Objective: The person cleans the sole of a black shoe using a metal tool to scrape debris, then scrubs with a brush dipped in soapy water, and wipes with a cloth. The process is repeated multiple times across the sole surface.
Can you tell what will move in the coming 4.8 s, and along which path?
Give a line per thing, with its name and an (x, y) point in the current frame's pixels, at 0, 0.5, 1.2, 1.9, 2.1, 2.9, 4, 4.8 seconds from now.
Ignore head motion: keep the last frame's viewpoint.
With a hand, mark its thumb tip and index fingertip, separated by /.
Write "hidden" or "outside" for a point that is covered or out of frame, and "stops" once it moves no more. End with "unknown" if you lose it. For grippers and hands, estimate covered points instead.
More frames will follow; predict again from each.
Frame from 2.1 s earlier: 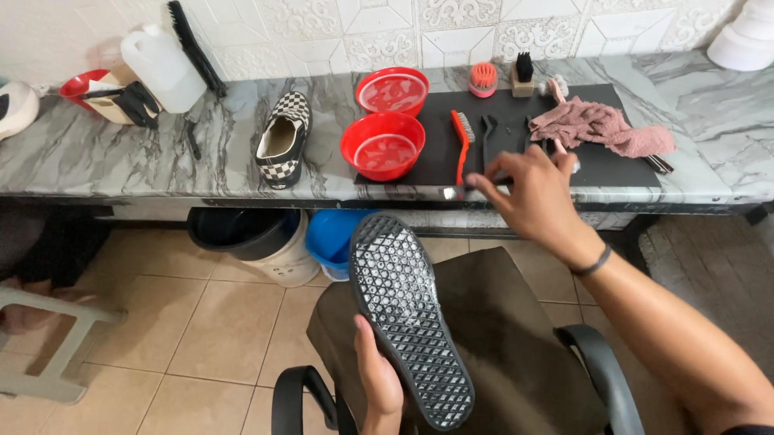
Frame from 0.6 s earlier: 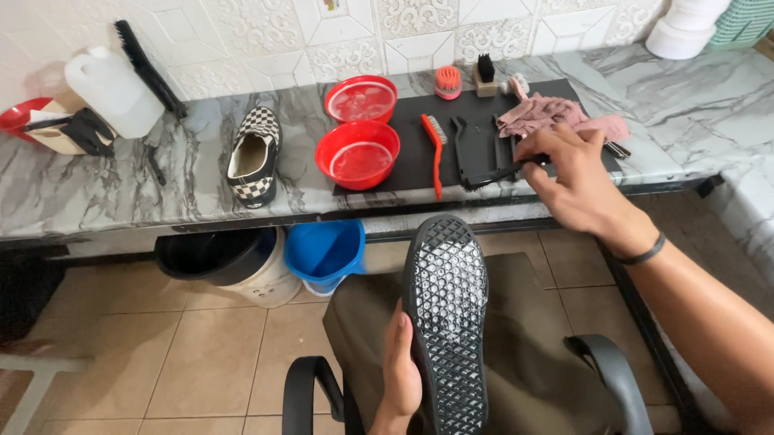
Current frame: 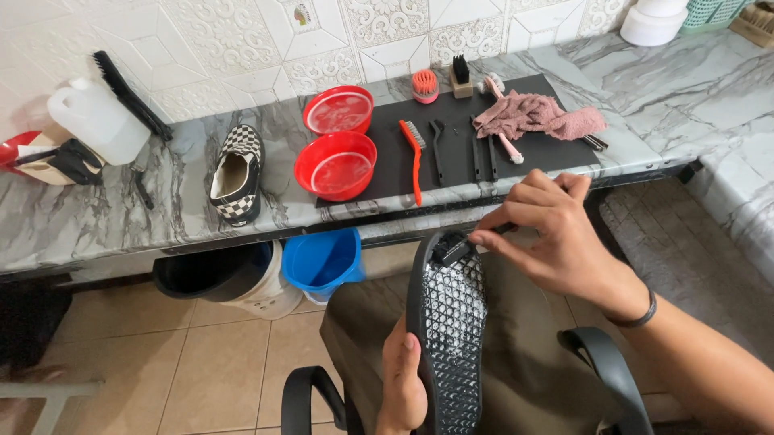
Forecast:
black-soled shoe: (447, 332) (453, 332) (449, 333) (448, 332) (445, 331) (451, 333) (450, 339) (416, 298)
small black brush: (481, 238) (487, 229) (483, 246) (491, 221) (482, 249) (509, 218) (463, 262) (448, 308)
left hand: (411, 329)/(436, 299) (417, 329)/(447, 303) (415, 327)/(442, 303) (412, 327)/(441, 303) (406, 327)/(435, 303) (412, 325)/(442, 302) (414, 309)/(423, 337) (378, 298)/(406, 293)
right hand: (473, 240)/(481, 238) (482, 229)/(497, 226) (478, 252)/(482, 245) (485, 218)/(495, 219) (485, 249)/(485, 245) (505, 216)/(516, 215) (459, 262)/(469, 251) (450, 304)/(458, 299)

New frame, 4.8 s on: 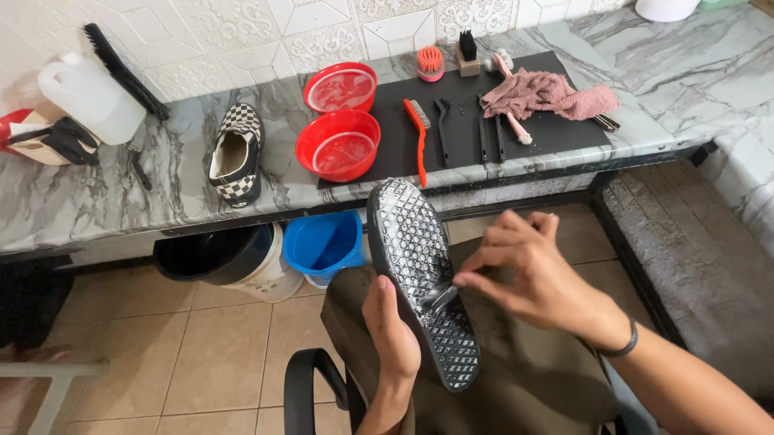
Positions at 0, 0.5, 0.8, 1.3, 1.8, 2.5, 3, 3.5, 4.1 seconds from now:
black-soled shoe: (421, 280) (423, 277) (415, 269) (411, 264) (414, 268) (357, 290) (327, 292) (331, 292) (364, 267)
small black brush: (453, 290) (447, 297) (454, 305) (449, 305) (460, 273) (422, 167) (365, 91) (358, 132) (410, 134)
left hand: (382, 280)/(410, 275) (384, 276)/(404, 246) (373, 273)/(385, 238) (369, 271)/(380, 237) (370, 272)/(383, 236) (298, 298)/(317, 264) (288, 293)/(312, 264) (285, 299)/(324, 256) (331, 278)/(335, 239)
right hand: (456, 286)/(464, 281) (448, 291)/(448, 291) (456, 302)/(461, 300) (452, 301)/(457, 299) (463, 272)/(474, 267) (419, 157)/(435, 169) (388, 92)/(371, 83) (384, 122)/(366, 117) (449, 143)/(423, 131)

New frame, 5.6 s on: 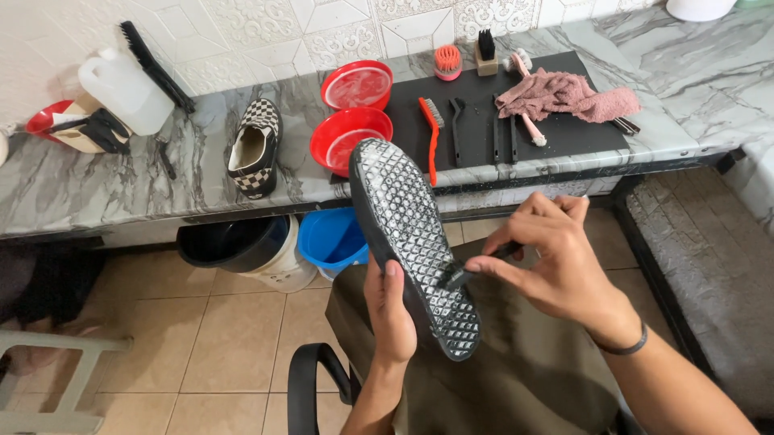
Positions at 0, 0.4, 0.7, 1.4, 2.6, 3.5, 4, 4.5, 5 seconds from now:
black-soled shoe: (412, 247) (413, 245) (421, 250) (395, 244) (382, 241) (371, 241) (369, 242) (375, 247) (380, 243)
small black brush: (481, 265) (455, 292) (454, 292) (476, 300) (470, 303) (475, 300) (465, 329) (462, 322) (456, 309)
left hand: (391, 264)/(387, 221) (390, 261)/(388, 219) (398, 262)/(395, 219) (371, 268)/(370, 226) (364, 264)/(358, 224) (355, 270)/(349, 233) (348, 273)/(341, 234) (349, 275)/(344, 233) (357, 265)/(355, 228)
right hand: (470, 270)/(487, 262) (452, 299)/(467, 280) (454, 290)/(471, 274) (474, 309)/(479, 297) (469, 309)/(473, 302) (474, 301)/(478, 297) (466, 331)/(472, 322) (464, 322)/(470, 315) (457, 310)/(462, 305)

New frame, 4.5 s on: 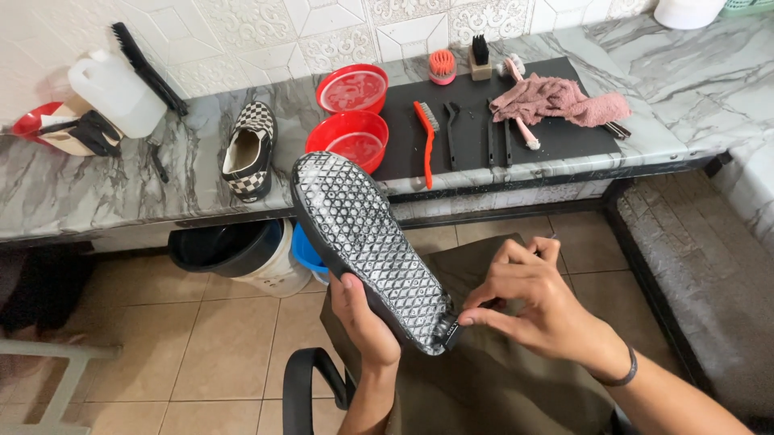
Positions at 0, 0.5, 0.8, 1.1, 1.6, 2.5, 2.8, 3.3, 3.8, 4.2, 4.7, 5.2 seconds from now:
black-soled shoe: (371, 250) (377, 247) (379, 249) (376, 249) (329, 273) (344, 266) (375, 228) (371, 211) (357, 213) (393, 223) (408, 242) (404, 227)
small black brush: (462, 324) (456, 311) (456, 331) (444, 339) (463, 220) (465, 130) stops
pink cloth: (556, 101) (556, 101) (556, 101) (556, 101) (556, 101) (569, 59) (621, 106) (463, 303) (430, 321) (459, 248) (465, 248) (426, 254)
left hand: (346, 278)/(340, 236) (353, 269)/(351, 231) (356, 270)/(356, 233) (349, 266)/(351, 229) (302, 296)/(296, 255) (324, 287)/(320, 253) (365, 255)/(357, 215) (381, 243)/(373, 215) (374, 262)/(371, 231) (413, 266)/(415, 246) (412, 276)/(423, 246) (410, 281)/(417, 252)
right hand: (461, 324)/(467, 317) (454, 312)/(459, 308) (459, 314)/(460, 309) (448, 332)/(448, 325) (455, 220)/(467, 219) (596, 42)/(598, 49) (667, 104)/(685, 107) (457, 332)/(449, 312) (451, 313)/(438, 264) (474, 275)/(475, 210) (508, 290)/(490, 222) (435, 289)/(423, 260)

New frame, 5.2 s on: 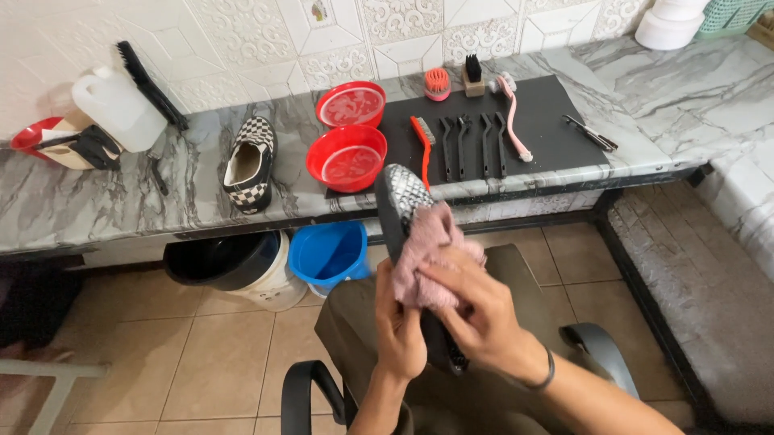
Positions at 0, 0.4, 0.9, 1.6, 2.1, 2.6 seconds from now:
black-soled shoe: (405, 236) (454, 297) (458, 289) (459, 300) (444, 270) (407, 225)
pink cloth: (433, 256) (460, 177) (487, 221) (466, 210) (477, 224) (439, 271)
left hand: (411, 289)/(418, 260) (439, 318)/(457, 298) (447, 329)/(459, 296) (453, 326)/(465, 303) (431, 295)/(446, 274) (398, 276)/(408, 243)
right hand: (436, 296)/(425, 267) (467, 166)/(457, 153) (484, 191)/(470, 182) (468, 244)/(454, 200) (464, 254)/(463, 216) (438, 310)/(429, 272)

